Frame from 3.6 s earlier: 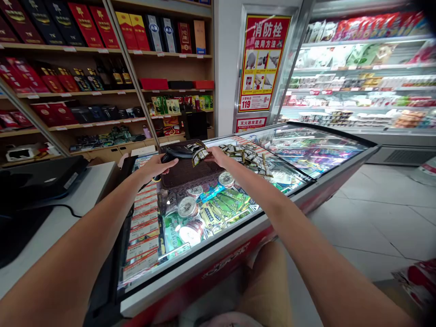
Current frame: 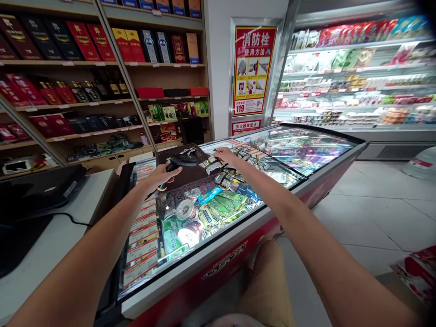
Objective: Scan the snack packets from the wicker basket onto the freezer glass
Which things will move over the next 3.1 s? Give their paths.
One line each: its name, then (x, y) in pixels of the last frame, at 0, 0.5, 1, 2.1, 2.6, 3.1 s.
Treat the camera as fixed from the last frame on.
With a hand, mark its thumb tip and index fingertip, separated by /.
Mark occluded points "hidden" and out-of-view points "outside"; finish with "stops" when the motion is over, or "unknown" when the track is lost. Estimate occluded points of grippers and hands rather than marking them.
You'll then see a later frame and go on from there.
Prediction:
black barcode scanner: (178, 163) (176, 162) (173, 160) (144, 166) (162, 157) (189, 151)
left hand: (184, 170)/(179, 174) (184, 168)/(175, 174) (180, 166)/(173, 171) (149, 170)/(145, 176) (169, 162)/(163, 167) (197, 158)/(190, 160)

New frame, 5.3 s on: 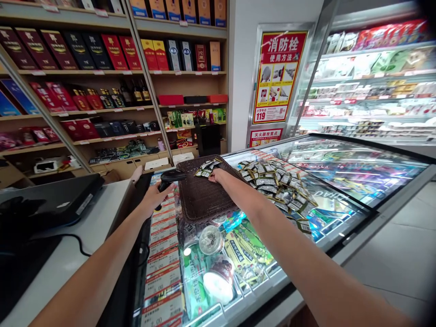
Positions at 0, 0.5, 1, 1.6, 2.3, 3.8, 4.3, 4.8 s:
black barcode scanner: (170, 178) (170, 178) (177, 178) (223, 180) (217, 179) (178, 174) (181, 177) (206, 178)
gold-edged snack packet: hidden hidden (213, 168) (241, 181) (298, 191) hidden hidden hidden
gold-edged snack packet: hidden hidden hidden hidden hidden (206, 167) (215, 170) (231, 177)
left hand: (177, 185)/(171, 191) (177, 186)/(170, 192) (185, 186)/(177, 191) (236, 190)/(220, 194) (228, 190)/(213, 194) (184, 180)/(178, 186) (189, 183)/(182, 188) (218, 188)/(206, 191)

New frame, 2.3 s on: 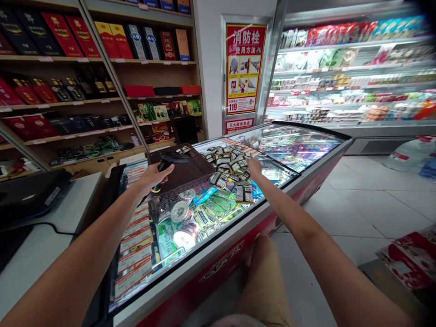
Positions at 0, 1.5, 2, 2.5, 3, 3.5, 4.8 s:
black barcode scanner: (170, 160) (142, 162) (143, 163) (162, 160) (180, 161) (173, 161) (142, 165)
gold-edged snack packet: hidden (173, 156) (176, 157) (189, 160) (206, 165) (238, 164) hidden
left hand: (178, 167)/(170, 172) (148, 166)/(144, 173) (150, 167)/(146, 173) (171, 166)/(164, 171) (187, 169)/(179, 171) (181, 168)/(174, 171) (147, 168)/(145, 174)
right hand: (248, 161)/(247, 163) (177, 152)/(177, 153) (188, 156)/(188, 158) unknown

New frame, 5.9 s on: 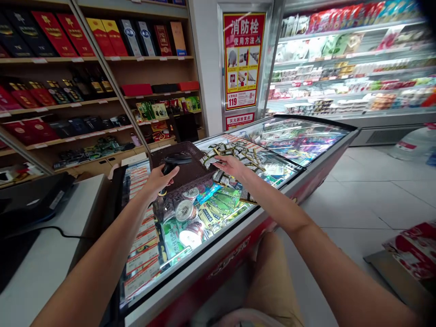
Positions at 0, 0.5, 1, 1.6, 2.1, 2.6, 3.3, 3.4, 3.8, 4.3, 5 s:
black barcode scanner: (174, 162) (192, 163) (185, 162) (134, 165) (139, 161) (190, 205) (191, 200) (192, 197) hidden hidden hidden
gold-edged snack packet: (209, 160) (222, 167) (235, 158) hidden hidden hidden hidden hidden hidden hidden hidden
left hand: (182, 168)/(175, 173) (200, 170)/(191, 175) (193, 169)/(185, 174) (146, 171)/(142, 176) (147, 167)/(144, 172) (187, 213)/(185, 204) (193, 210)/(187, 198) (199, 202)/(194, 190) (216, 172)/(188, 136) unknown
right hand: (218, 159)/(218, 155) (229, 166)/(229, 162) (239, 154)/(240, 151) (208, 164)/(209, 162) (195, 173)/(192, 172) (214, 159)/(215, 156) (221, 171)/(222, 170) (222, 166)/(221, 168) (212, 159)/(217, 132) (219, 170)/(221, 143) (214, 169)/(220, 150)

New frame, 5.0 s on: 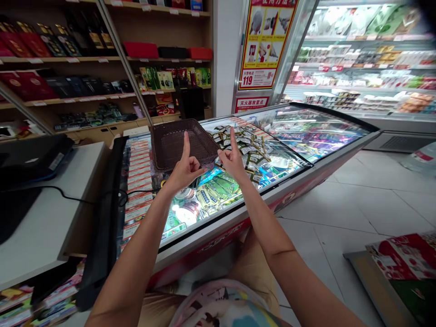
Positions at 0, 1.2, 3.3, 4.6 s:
black barcode scanner: hidden (134, 165) (155, 169) (164, 172)
left hand: (207, 169)/(184, 135) (135, 181)/(145, 185) (149, 175)/(154, 179) (164, 182)/(164, 185)
right hand: (218, 152)/(227, 131) (197, 165)/(203, 161) unknown

